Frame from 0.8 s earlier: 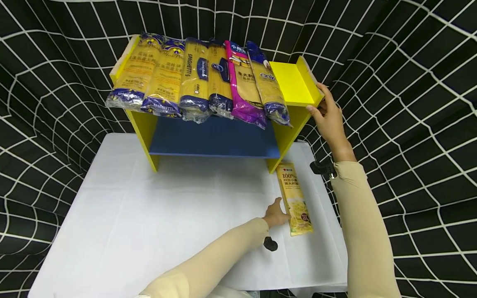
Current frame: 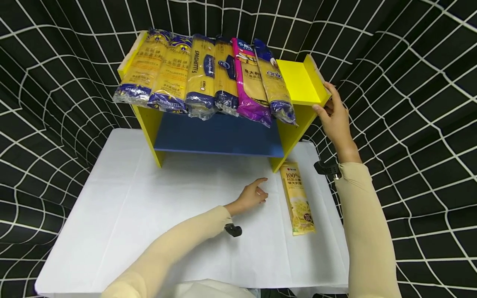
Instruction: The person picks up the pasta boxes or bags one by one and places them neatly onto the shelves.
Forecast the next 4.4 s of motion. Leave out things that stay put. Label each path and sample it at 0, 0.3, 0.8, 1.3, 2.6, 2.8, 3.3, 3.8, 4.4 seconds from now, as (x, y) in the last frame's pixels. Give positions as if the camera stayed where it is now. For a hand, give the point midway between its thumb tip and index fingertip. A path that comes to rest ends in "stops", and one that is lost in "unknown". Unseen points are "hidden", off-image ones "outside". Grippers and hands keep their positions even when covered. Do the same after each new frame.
left hand: (272, 187) (234, 175) (117, 82) (126, 61) (127, 65) stops
right hand: (325, 93) (325, 93) (325, 93) (325, 108) (304, 195) (303, 195) (300, 193) (300, 194) (311, 189)

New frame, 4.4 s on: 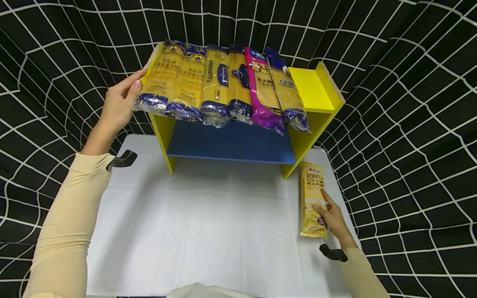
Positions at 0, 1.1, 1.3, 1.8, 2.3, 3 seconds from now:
pale yellow pasta bag labeled 100%: (314, 199) (363, 103) (348, 96) (327, 98) (322, 99) (319, 101)
right hand: (323, 196) (377, 104) (364, 94) (340, 91) (332, 90) (330, 95)

